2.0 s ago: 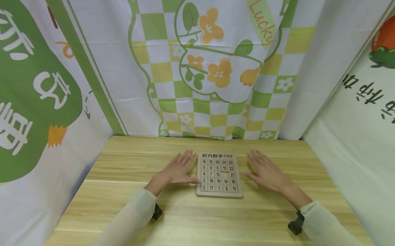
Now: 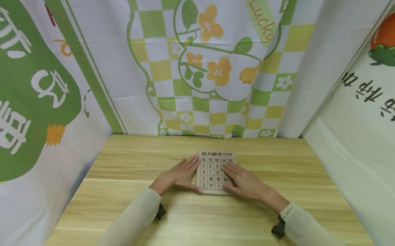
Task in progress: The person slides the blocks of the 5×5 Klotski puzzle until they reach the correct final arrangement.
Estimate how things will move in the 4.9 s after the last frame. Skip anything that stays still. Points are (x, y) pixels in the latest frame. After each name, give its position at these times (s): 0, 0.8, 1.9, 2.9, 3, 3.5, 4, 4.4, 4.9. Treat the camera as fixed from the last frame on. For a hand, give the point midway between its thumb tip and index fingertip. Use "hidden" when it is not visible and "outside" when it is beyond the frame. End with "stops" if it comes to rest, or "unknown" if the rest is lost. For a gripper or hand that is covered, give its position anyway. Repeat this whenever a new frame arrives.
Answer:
right hand: (225, 175) (224, 179) (220, 176) (214, 171) (214, 171) (219, 170) (220, 170) (220, 170) (215, 177)

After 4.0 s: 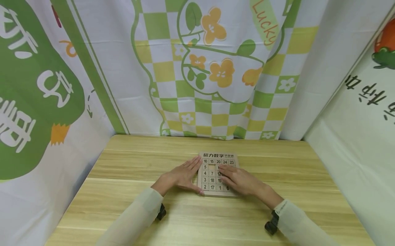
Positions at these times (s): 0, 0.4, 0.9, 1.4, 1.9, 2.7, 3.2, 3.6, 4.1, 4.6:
right hand: (222, 172) (222, 172) (216, 179) (215, 179) (214, 173) (225, 172) (231, 177) (232, 180) (230, 180) (223, 180)

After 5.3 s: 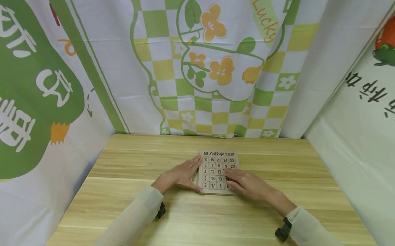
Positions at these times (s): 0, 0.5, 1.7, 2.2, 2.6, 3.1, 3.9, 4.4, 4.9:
right hand: (228, 176) (232, 182) (229, 178) (227, 178) (221, 180) (216, 183) (225, 182) (222, 185) (217, 192)

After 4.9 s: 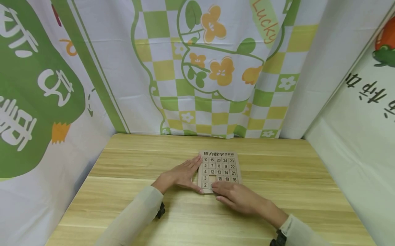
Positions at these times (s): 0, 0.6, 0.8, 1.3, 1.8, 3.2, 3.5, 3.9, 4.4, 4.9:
right hand: (217, 192) (216, 187) (215, 184) (214, 185) (210, 189) (217, 183) (214, 171) (211, 165) (209, 165) (209, 172)

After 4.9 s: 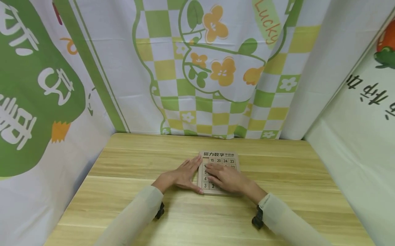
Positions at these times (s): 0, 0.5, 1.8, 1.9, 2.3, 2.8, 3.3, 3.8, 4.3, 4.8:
right hand: (209, 172) (210, 171) (235, 166) (235, 166) (233, 167) (227, 166) (230, 167) (236, 177) (240, 187) (240, 195)

